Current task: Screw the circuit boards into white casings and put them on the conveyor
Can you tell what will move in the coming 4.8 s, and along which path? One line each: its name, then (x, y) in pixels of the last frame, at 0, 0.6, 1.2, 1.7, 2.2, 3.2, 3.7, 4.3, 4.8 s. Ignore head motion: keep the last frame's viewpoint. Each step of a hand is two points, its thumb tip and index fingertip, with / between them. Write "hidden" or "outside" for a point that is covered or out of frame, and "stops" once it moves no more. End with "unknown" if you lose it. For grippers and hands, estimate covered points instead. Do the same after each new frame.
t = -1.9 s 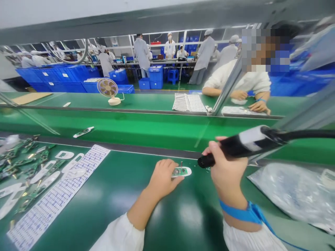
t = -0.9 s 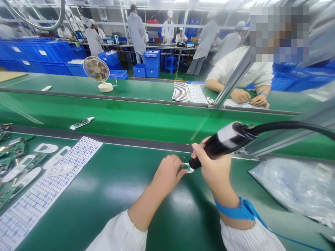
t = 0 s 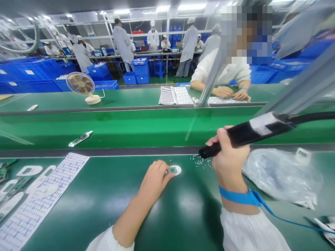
black electric screwdriver: (243, 135) (227, 135) (230, 138) (226, 139) (222, 140) (228, 140) (238, 137) (206, 143) (201, 143)
white casing with circuit board: (172, 171) (172, 121) (216, 119) stops
white casing with circuit board: (81, 139) (81, 139) (81, 139) (81, 139) (81, 139) (126, 134) (164, 160) (177, 166) (178, 167)
left hand: (172, 173)/(170, 172) (172, 121)/(169, 121) (182, 166)/(183, 164) (183, 166)/(185, 158) (183, 166)/(184, 167) (133, 133)/(132, 132) (162, 151)/(158, 151) (178, 171)/(174, 166) (180, 171)/(175, 167)
right hand: (218, 128)/(224, 129) (211, 129)/(214, 132) (213, 130)/(217, 132) (215, 131)/(215, 133) (211, 133)/(211, 135) (221, 130)/(216, 133) (225, 131)/(222, 128) (182, 145)/(188, 141) (178, 144)/(186, 143)

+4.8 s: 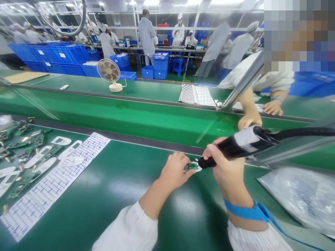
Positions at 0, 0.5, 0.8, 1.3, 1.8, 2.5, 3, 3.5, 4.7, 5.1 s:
black electric screwdriver: (236, 146) (235, 144) (268, 143) (289, 149) (291, 151) (294, 151) (299, 152) (262, 146) (190, 156) (190, 156)
white casing with circuit board: (191, 167) (193, 166) (201, 166) (204, 119) (204, 120) (222, 120) (240, 120) (225, 117) (255, 139) (246, 136)
left hand: (195, 171)/(191, 165) (194, 170)/(190, 167) (194, 171)/(190, 166) (192, 122)/(189, 121) (186, 125)/(184, 119) (197, 123)/(196, 124) (211, 124)/(209, 124) (198, 122)/(190, 124) (191, 146)/(190, 146) (186, 134)/(180, 128)
right hand: (208, 143)/(215, 144) (205, 143)/(213, 146) (247, 138)/(243, 135) (267, 139)/(261, 140) (274, 138)/(263, 140) (282, 138)/(266, 140) (288, 137)/(272, 140) (263, 135)/(241, 139) (202, 143)/(202, 136) (200, 140)/(198, 139)

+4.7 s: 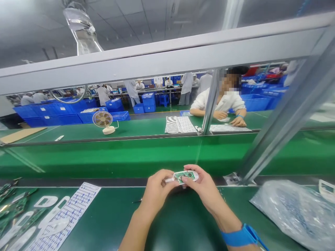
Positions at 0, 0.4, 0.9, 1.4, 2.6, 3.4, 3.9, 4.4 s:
left hand: (176, 180)/(176, 180) (169, 169)/(165, 163) (168, 166)/(164, 165) (170, 167)/(166, 165) (176, 172)/(171, 168) (179, 176)/(173, 169) (178, 176)/(173, 172) (180, 179)/(176, 174)
right hand: (183, 176)/(184, 168) (181, 173)/(182, 171) (179, 177)/(173, 174) (179, 177)/(172, 172) (180, 179)/(177, 174) (181, 179)/(184, 170) (183, 181)/(182, 177) (182, 180)/(187, 169)

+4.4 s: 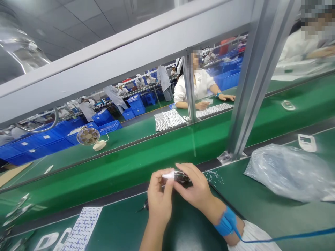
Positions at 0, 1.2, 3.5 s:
black electric screwdriver: (175, 188) (175, 188) (301, 195)
white casing with circuit board: (176, 177) (167, 176) (189, 148)
left hand: (172, 176)/(168, 172) (162, 171)/(159, 168) (197, 201)/(194, 194)
right hand: (175, 176)/(176, 165) (171, 176)/(169, 175) (265, 176)/(251, 177)

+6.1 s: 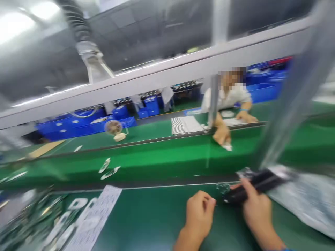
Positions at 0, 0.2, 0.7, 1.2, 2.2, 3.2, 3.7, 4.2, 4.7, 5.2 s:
black electric screwdriver: hidden (241, 192) (254, 184) (274, 174) outside outside outside (230, 174) (225, 176) (222, 176)
white casing with circuit board: (110, 173) (110, 173) (116, 172) (146, 169) (201, 207) (201, 207) (201, 207) (202, 203) stops
left hand: (211, 198)/(212, 202) (210, 200)/(212, 203) (121, 166)/(123, 165) (149, 172)/(146, 164) outside outside unknown

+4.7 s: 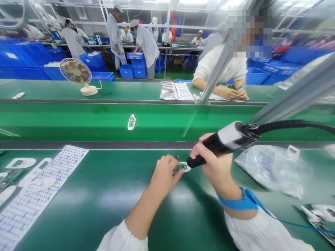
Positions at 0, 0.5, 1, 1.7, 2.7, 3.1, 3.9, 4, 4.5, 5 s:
black electric screwdriver: (222, 143) (218, 143) (209, 139) (264, 128) (233, 132) (247, 131) (230, 144) (227, 146) (233, 152) (234, 153)
white casing with circuit board: (181, 168) (182, 167) (184, 168) (191, 128) (217, 119) stops
white casing with circuit board: (131, 122) (131, 122) (131, 122) (131, 122) (180, 120) (190, 153) (190, 181) (190, 181) (189, 188) (189, 191)
left hand: (181, 170)/(181, 167) (181, 169)/(180, 166) (180, 169)/(179, 166) (177, 130)/(175, 129) (170, 122)/(168, 119) (173, 141)/(167, 136) (171, 169)/(167, 168) (174, 170)/(169, 164) (186, 174)/(187, 173) (188, 175)/(185, 175)
right hand: (197, 144)/(201, 140) (194, 143)/(198, 141) (187, 144)/(191, 145) (244, 119)/(243, 123) (221, 125)/(219, 129) (234, 121)/(230, 125) (212, 138)/(212, 138) (206, 142)/(208, 140) (207, 149)/(210, 146) (207, 151)/(210, 147)

